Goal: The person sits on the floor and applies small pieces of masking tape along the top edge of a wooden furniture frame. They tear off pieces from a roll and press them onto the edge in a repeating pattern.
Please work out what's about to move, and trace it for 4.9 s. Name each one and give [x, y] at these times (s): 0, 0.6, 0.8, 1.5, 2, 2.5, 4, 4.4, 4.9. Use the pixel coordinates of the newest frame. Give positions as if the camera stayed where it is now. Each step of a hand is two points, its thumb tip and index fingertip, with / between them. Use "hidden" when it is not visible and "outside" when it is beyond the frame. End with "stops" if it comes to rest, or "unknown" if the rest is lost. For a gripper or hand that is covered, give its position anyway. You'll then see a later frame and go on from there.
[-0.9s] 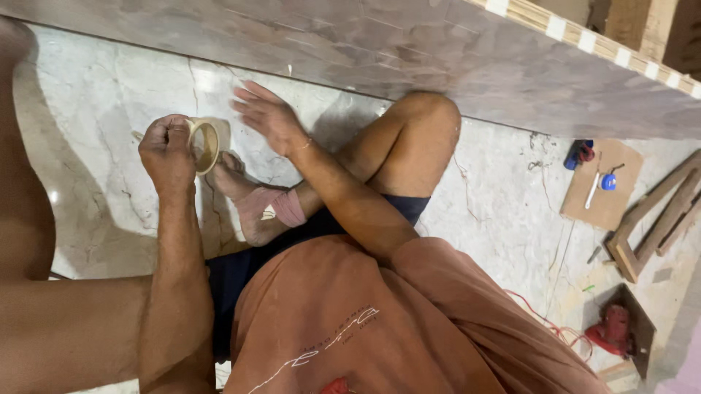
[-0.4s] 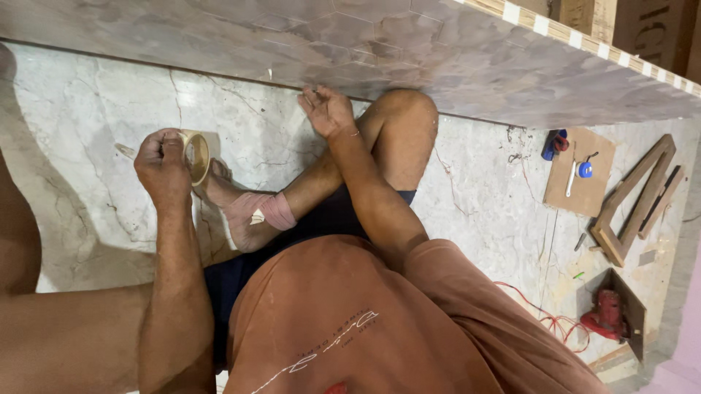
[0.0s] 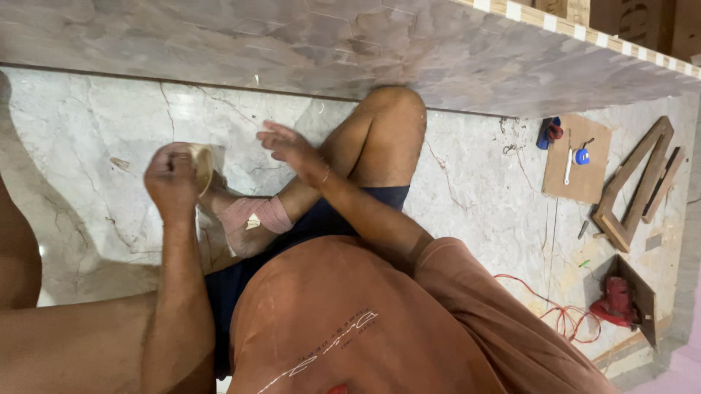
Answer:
roll of masking tape: [199, 171] [225, 172] [222, 171] [190, 152] [169, 104] [164, 109] [166, 186] [171, 179] [172, 180]
left hand: [183, 132]/[188, 125] [215, 140]/[218, 134] [212, 140]/[203, 115] [180, 101]/[188, 105] [172, 53]/[177, 59] [175, 61]/[184, 70] [148, 147]/[159, 144] [153, 142]/[165, 142] [151, 139]/[162, 137]
right hand: [259, 136]/[258, 117] [225, 147]/[222, 146] [227, 129]/[223, 135] [180, 85]/[165, 88] [171, 75]/[157, 65] [168, 62]/[159, 66] [172, 54]/[168, 42] [180, 56]/[175, 42] [169, 57]/[159, 46]

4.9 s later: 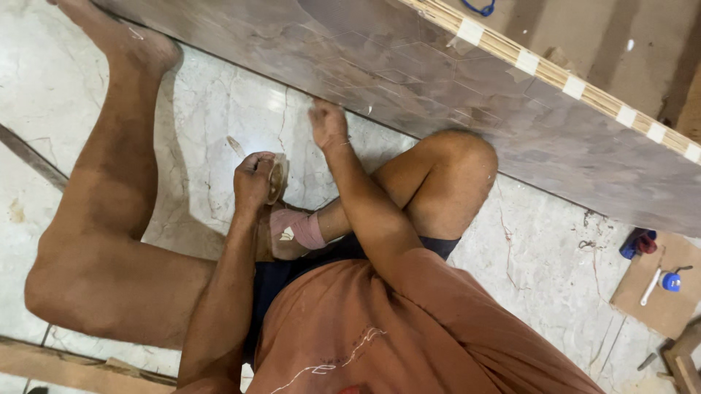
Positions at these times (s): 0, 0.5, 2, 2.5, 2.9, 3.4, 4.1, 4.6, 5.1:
roll of masking tape: [276, 180] [278, 161] [276, 109] [271, 117] [281, 111] [237, 153] [243, 178] [270, 165] [249, 178]
left hand: [275, 142]/[281, 141] [282, 115]/[283, 118] [295, 74]/[297, 81] [287, 80]/[294, 91] [286, 67]/[289, 76] [226, 119]/[234, 120] [231, 133]/[239, 130] [269, 138]/[275, 130] [237, 145]/[246, 135]
right hand: [311, 79]/[306, 67] [274, 121]/[266, 121] [283, 66]/[290, 48] [285, 69]/[276, 61] [287, 75]/[283, 65] [295, 79]/[282, 66] [299, 68]/[281, 66] [284, 197]/[276, 179] [275, 220]/[264, 202]

